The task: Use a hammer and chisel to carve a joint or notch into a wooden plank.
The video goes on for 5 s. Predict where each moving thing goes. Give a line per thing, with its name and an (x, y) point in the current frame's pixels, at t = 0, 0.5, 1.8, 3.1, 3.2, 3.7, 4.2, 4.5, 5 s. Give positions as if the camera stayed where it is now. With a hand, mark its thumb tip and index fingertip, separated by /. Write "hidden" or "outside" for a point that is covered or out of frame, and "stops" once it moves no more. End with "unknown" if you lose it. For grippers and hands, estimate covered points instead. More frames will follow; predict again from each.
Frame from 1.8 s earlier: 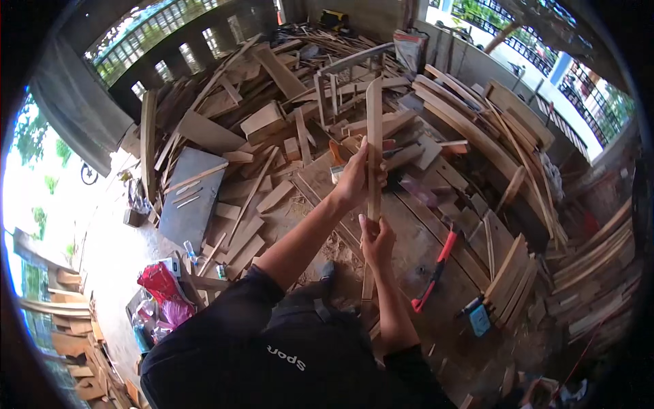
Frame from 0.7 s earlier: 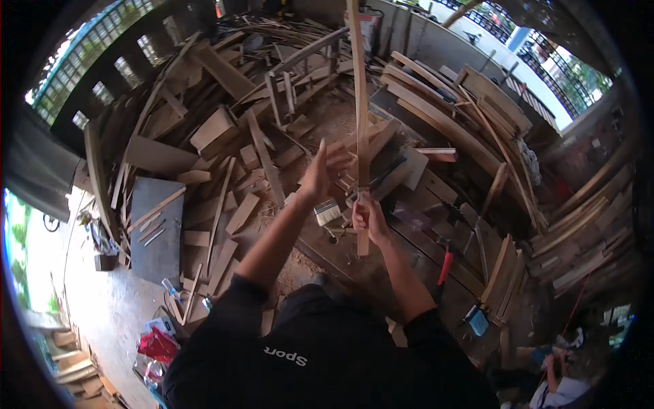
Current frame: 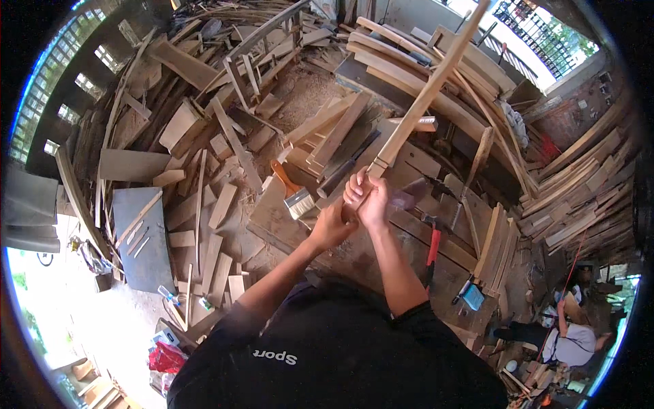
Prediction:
long narrow wooden plank with marked end: (414, 116) (426, 143) (406, 206) (402, 214) (401, 216) (398, 219) (395, 221) stops
chisel with dark wooden handle: (346, 166) (346, 166) (346, 166) (346, 165) (351, 170) (372, 273) (383, 277) (379, 270) (380, 261)
left hand: (353, 221)/(348, 203) (359, 234)/(351, 225) (378, 285)/(363, 284) (341, 185)/(319, 184) (341, 189)/(318, 188) (337, 293)/(333, 276) (360, 293)/(356, 277) (364, 273)/(350, 268) (380, 247)/(375, 239)
right hand: (373, 176)/(363, 183) (388, 197)/(366, 191) (384, 262)/(389, 261) (378, 261)/(395, 236) (378, 261)/(395, 236) (378, 261)/(393, 236) (377, 261)/(389, 240) (376, 262)/(387, 242) (375, 266)/(385, 247)

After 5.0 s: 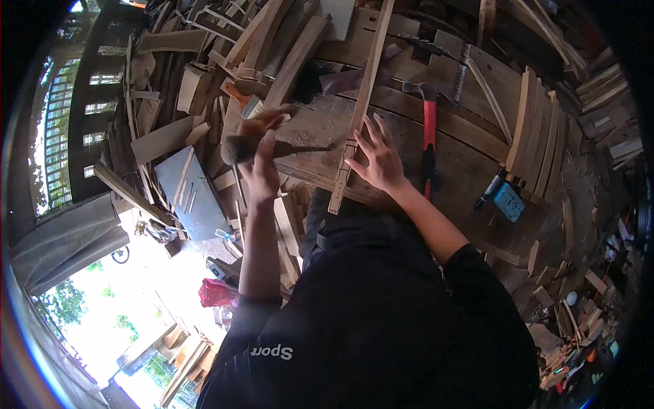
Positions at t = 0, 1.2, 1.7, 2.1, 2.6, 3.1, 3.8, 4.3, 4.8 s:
long narrow wooden plank with marked end: (362, 104) (364, 104) (362, 105) (362, 103) (362, 104) (368, 88) (366, 83) (364, 87) (364, 93)
chisel with dark wooden handle: (276, 149) (275, 144) (286, 149) (287, 148) (291, 150) (297, 149) (306, 147) stops
left hand: (269, 131)/(266, 124) (291, 122)/(287, 137) (307, 128)/(302, 141) (312, 128)/(307, 138) (316, 129)/(312, 140) (317, 131)/(312, 143) (325, 128)/(323, 142) (324, 126)/(322, 139) (323, 130)/(320, 145)

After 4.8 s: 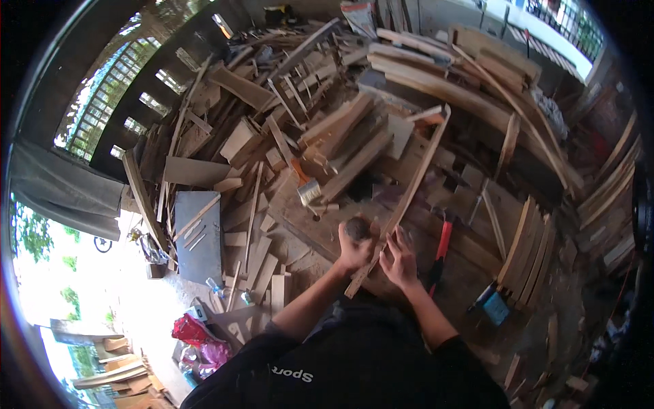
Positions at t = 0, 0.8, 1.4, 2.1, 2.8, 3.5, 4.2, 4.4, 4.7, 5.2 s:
chisel with dark wooden handle: (359, 231) (351, 228) (349, 230) (350, 230) (351, 229) (359, 230) (372, 225) (379, 224) (363, 217) (339, 223)
claw hammer with red and black handle: (441, 248) (443, 248) (442, 247) (425, 250) (411, 261) (413, 261) (447, 263) (449, 267) (447, 267) (417, 252)
left hand: (374, 223)/(368, 234) (373, 220)/(365, 232) (371, 221)/(363, 231) (372, 221)/(364, 231) (373, 222)/(364, 232) (379, 222)/(371, 233) (390, 224)/(380, 234) (394, 227)/(387, 232) (382, 220)/(375, 221) (362, 216)/(356, 228)
right hand: (383, 251)/(390, 233) (440, 247)/(453, 233) (438, 245)/(449, 240) (420, 250)/(428, 244) (408, 264)/(414, 263) (408, 261)/(416, 261) (442, 272)/(446, 258) (442, 280)/(447, 258) (441, 282)/(445, 262) (414, 256)/(421, 249)

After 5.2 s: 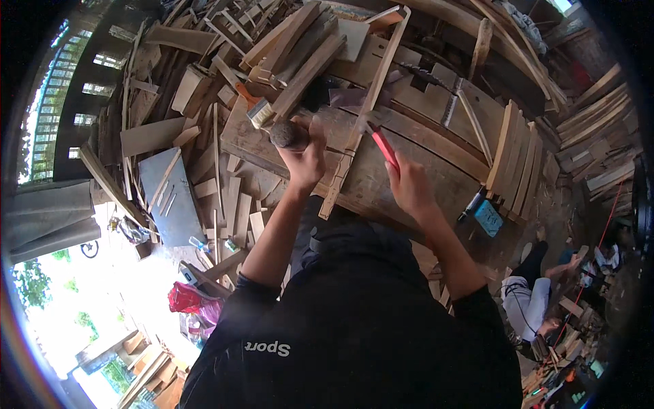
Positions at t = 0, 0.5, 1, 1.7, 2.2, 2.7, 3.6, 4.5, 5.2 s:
chisel with dark wooden handle: (291, 135) (287, 127) (290, 126) (303, 130) (300, 130) (304, 130) (304, 131) (303, 134) (294, 128)
claw hammer with red and black handle: (391, 158) (381, 169) (381, 169) (381, 169) (381, 169) (381, 169) (380, 169) (380, 170) (399, 177)
left hand: (318, 122)/(313, 138) (313, 115)/(308, 129) (317, 115)/(312, 123) (328, 119)/(320, 133) (328, 120)/(321, 134) (332, 121)/(323, 134) (332, 122)/(323, 135) (331, 125)/(323, 139) (322, 123)/(320, 135)
right hand: (388, 164)/(395, 156) (380, 173)/(386, 163) (380, 174)/(386, 170) (380, 173)/(386, 162) (379, 173)/(386, 162) (379, 174)/(386, 163) (380, 173)/(386, 163) (380, 174)/(385, 164) (398, 181)/(401, 165)

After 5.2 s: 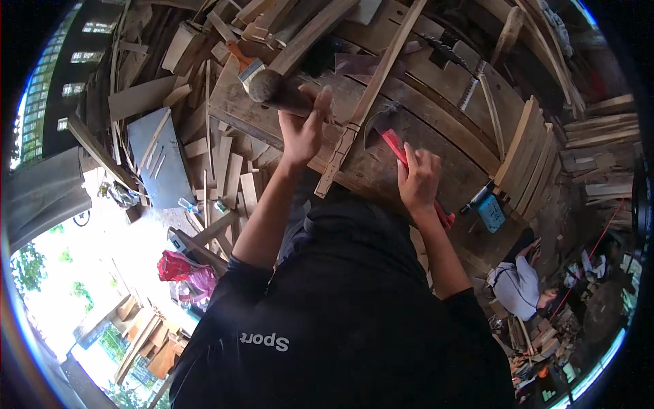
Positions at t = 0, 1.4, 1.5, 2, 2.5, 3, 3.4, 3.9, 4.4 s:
long narrow wooden plank with marked end: (372, 92) (359, 109) (359, 111) (360, 109) (361, 109) (364, 105) (372, 103) (375, 97) (375, 97)
chisel with dark wooden handle: (291, 99) (268, 122) (267, 123) (267, 124) (268, 128) (283, 142) (292, 137) (300, 120) (320, 95)
claw hammer with red and black handle: (405, 156) (407, 165) (407, 165) (407, 165) (407, 165) (407, 165) (407, 165) (407, 159) (465, 127)
left hand: (326, 94)/(323, 108) (311, 108)/(311, 125) (311, 108)/(310, 125) (312, 109)/(308, 127) (314, 110)/(312, 129) (331, 112)/(327, 131) (338, 113)/(333, 130) (340, 110)/(338, 127) (339, 110)/(338, 118)
right hand: (404, 163)/(409, 146) (341, 176)/(342, 151) (342, 176)/(343, 151) (342, 176)/(343, 151) (342, 177)/(342, 151) (341, 175)/(343, 153) (342, 172)/(344, 150) (401, 162)/(413, 151) (464, 141)/(446, 148)

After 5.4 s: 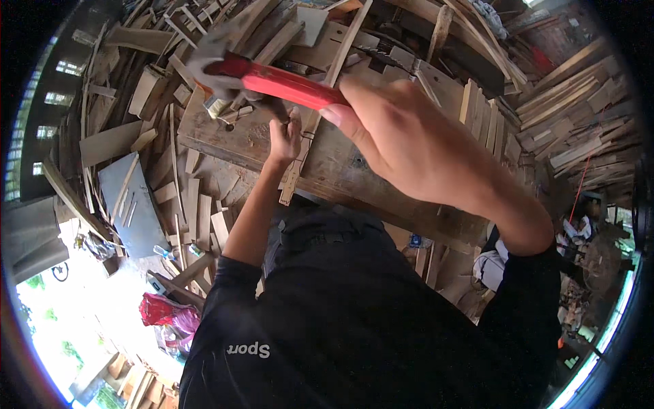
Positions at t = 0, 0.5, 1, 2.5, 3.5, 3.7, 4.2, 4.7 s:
chisel with dark wooden handle: (273, 106) (280, 115) (275, 112) (268, 124) (258, 119) (247, 91) (262, 112) (261, 123)
claw hammer with red and black handle: (301, 92) (313, 89) (333, 92) (325, 104) (311, 87) (321, 113) (307, 70) (310, 91)
left hand: (292, 112)/(295, 126) (293, 115)/(296, 107) (301, 115)/(305, 119) (299, 130)/(290, 111) (294, 126)/(287, 111) (295, 124)/(288, 107) (293, 121)/(289, 110) (297, 127)/(291, 108)
right hand: (327, 121)/(348, 125) (331, 123)/(346, 115) (354, 123)/(364, 119) (346, 133)/(363, 131) (338, 130)/(358, 129) (341, 138)/(355, 132) (340, 132)/(361, 132) (349, 129)/(358, 122)

